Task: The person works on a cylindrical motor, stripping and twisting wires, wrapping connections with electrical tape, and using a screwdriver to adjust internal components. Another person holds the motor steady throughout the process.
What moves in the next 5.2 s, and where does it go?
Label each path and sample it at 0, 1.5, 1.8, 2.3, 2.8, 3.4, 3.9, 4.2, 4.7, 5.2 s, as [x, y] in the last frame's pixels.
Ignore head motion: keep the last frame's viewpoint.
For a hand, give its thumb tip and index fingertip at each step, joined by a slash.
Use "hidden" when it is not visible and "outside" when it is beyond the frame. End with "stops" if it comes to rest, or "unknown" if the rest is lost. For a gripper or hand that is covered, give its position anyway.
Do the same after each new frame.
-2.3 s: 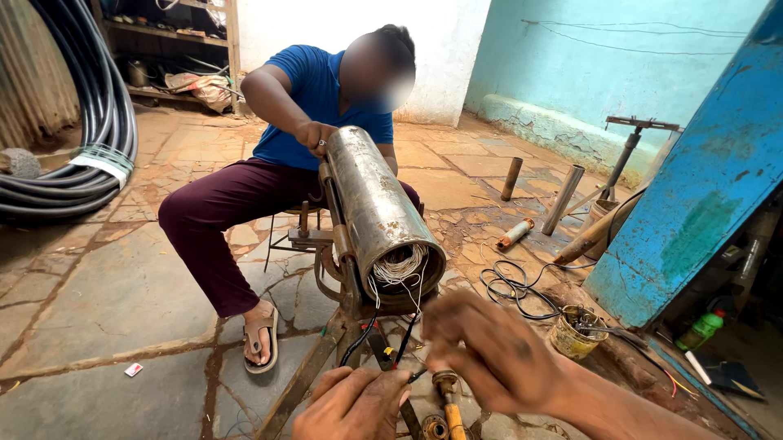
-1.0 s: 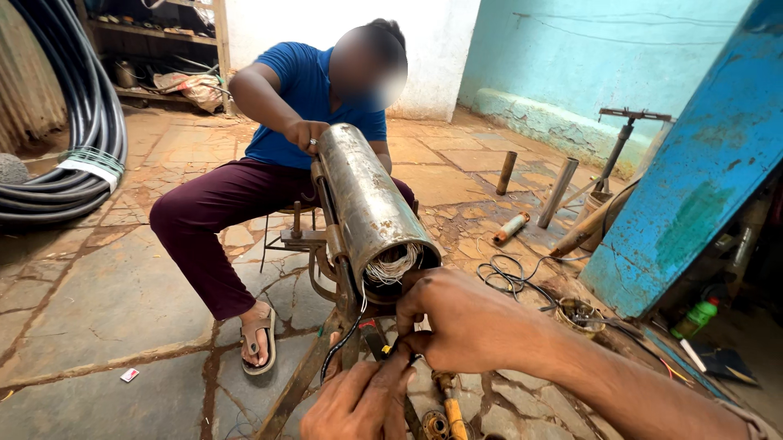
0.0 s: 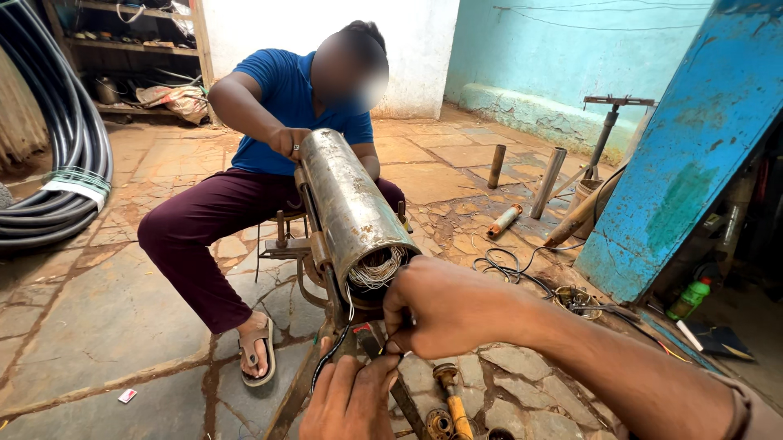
black electrical tape roll: hidden hidden hidden hidden hidden hidden hidden outside [359, 416] [368, 434]
black motor cable with red, yellow and blue leads: [349, 361] [358, 359] [372, 351] [381, 361] [373, 368] [415, 369] stops
left hand: [389, 377]/[387, 357] [383, 383]/[386, 354] [388, 373]/[389, 358] [398, 380]/[396, 362] [378, 389]/[379, 354] [310, 372]/[296, 356] [306, 385]/[297, 370] [280, 384]/[271, 368] [345, 436]/[342, 414] outside
right hand: [415, 342]/[412, 339] [414, 341]/[407, 340] [411, 357]/[380, 325] [407, 359]/[410, 350] [473, 378]/[461, 386] outside outside outside [373, 434]/[371, 413] [391, 437]/[387, 419]

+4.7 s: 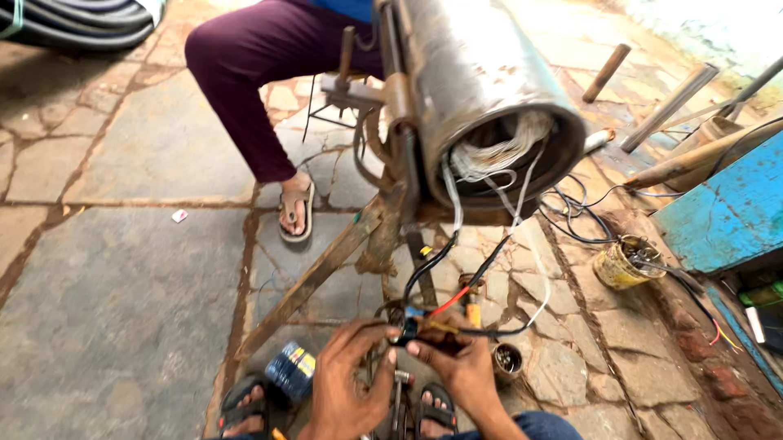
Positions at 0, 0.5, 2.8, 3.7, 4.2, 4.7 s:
black electrical tape roll: [405, 332] [409, 351] hidden hidden [458, 296] [437, 329]
black motor cable with red, yellow and blue leads: [428, 318] [428, 318] hidden [440, 288] [454, 311] [465, 304]
left hand: [389, 353]/[390, 331] [410, 372]/[407, 358] unknown
right hand: [413, 350]/[414, 329] [433, 360]/[433, 343] unknown

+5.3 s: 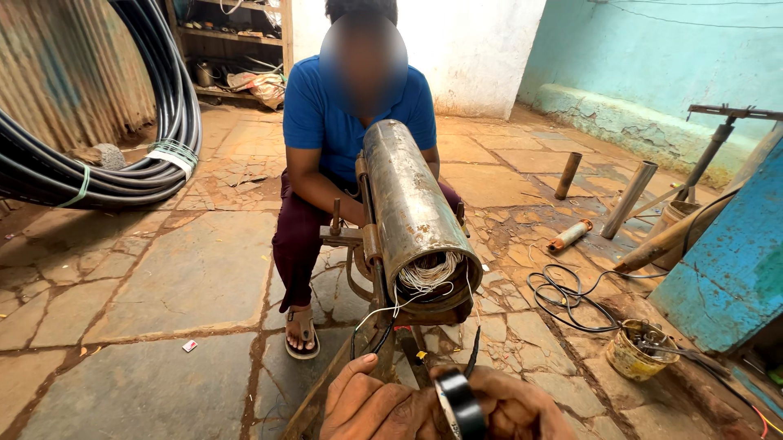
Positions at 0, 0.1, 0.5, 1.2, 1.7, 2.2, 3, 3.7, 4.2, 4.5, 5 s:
black electrical tape roll: [458, 405] [450, 394] [444, 391] [439, 387] [499, 403] [467, 403] [485, 398] [492, 396] [485, 389] [498, 381] [480, 374]
black motor cable with red, yellow and blue leads: [422, 379] [427, 382] [422, 376] [434, 369] [456, 393] [435, 368] [431, 368] [433, 368] [433, 378] [441, 375] [466, 376]
left hand: [431, 404]/[432, 390] [434, 410]/[432, 396] [446, 414]/[431, 410] [454, 427]/[443, 410] [451, 411]/[436, 399] [456, 416]/[443, 406] [453, 405]/[441, 400] [457, 409]/[447, 392] [459, 408]/[445, 392] [454, 423]/[450, 399] [466, 398]/[457, 384]
right hand: [488, 402]/[451, 378] [481, 411]/[444, 367] [464, 402]/[428, 358] [445, 417]/[433, 371] outside/[472, 387] [503, 392]/[447, 346] [499, 435]/[462, 386] [520, 415]/[483, 377] [513, 416]/[465, 368] [501, 421]/[483, 379] [507, 389]/[474, 344]

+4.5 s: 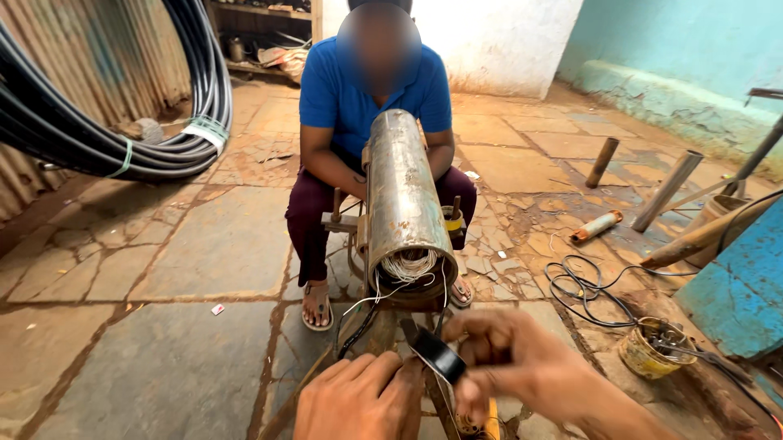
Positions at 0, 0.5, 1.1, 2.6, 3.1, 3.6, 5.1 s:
black electrical tape roll: [438, 356] [436, 351] [422, 346] [440, 335] [440, 330] [424, 311] [437, 315]
black motor cable with red, yellow and blue leads: [398, 348] [415, 350] [407, 344] [422, 328] [408, 310] [389, 295] [397, 291]
left hand: [403, 389]/[403, 369] [411, 368]/[406, 356] [396, 367]/[399, 351] [418, 348]/[426, 334] [430, 337]/[427, 335] [434, 342]/[436, 332] [439, 326]/[439, 318]
right hand: [429, 388]/[429, 354] [454, 365]/[437, 325] [442, 363]/[413, 337] [462, 332]/[431, 327] [437, 310]/[404, 302] [425, 296]/[410, 295] [425, 284]/[405, 286]

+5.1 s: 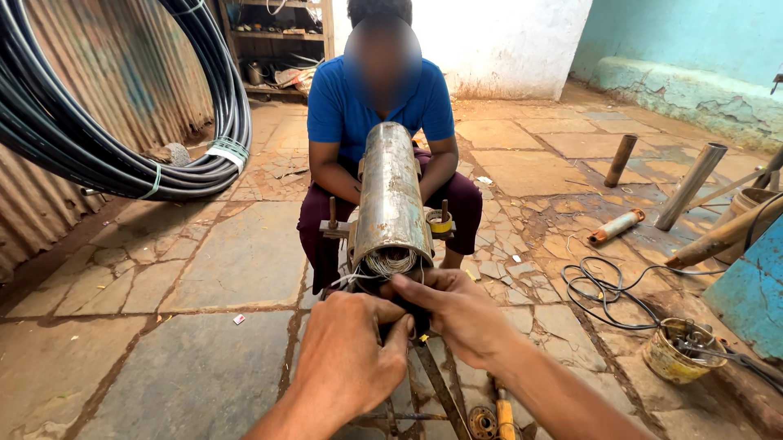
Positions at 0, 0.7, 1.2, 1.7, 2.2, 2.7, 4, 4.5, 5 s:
black electrical tape roll: [414, 315] [417, 310] [398, 296] [419, 315] [429, 302] [439, 290] outside outside outside
black motor cable with red, yellow and blue leads: [367, 293] [371, 294] [363, 292] [396, 301] [384, 288] [382, 292] [390, 383] [390, 383] [391, 392]
left hand: [406, 325]/[409, 318] [408, 322]/[412, 312] [409, 328]/[408, 327] [400, 319]/[405, 311] [410, 325]/[413, 321] [416, 326]/[418, 324] outside outside outside/[367, 374]
right hand: [400, 287]/[384, 289] [408, 296]/[392, 290] [413, 288]/[416, 298] [426, 314]/[406, 298] [404, 289]/[401, 293] [437, 317]/[441, 292] outside outside outside/[407, 392]

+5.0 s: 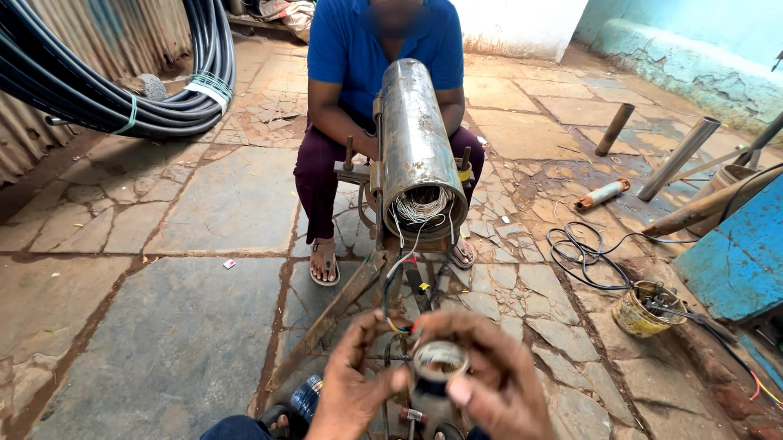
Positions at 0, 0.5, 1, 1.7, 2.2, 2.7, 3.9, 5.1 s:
black electrical tape roll: [439, 365] [492, 339] [502, 293] [446, 263] [427, 257] [468, 294] [450, 299] [416, 278]
black motor cable with red, yellow and blue leads: [401, 328] [408, 324] [417, 302] [414, 276] [413, 294] [421, 302] [421, 304] [399, 279]
left hand: [410, 369]/[388, 308] [413, 337]/[399, 321] [417, 307]/[413, 294] [419, 277]/[420, 256] [435, 300]/[437, 291] [434, 311]/[435, 311] [438, 314]/[437, 324] [426, 311]/[428, 297]
right hand: [457, 386]/[437, 321] [515, 299]/[419, 267] [524, 305]/[488, 253] [452, 275]/[451, 238] [427, 283]/[424, 242] [465, 335]/[442, 293] [410, 278]/[414, 256] [425, 310]/[414, 282]

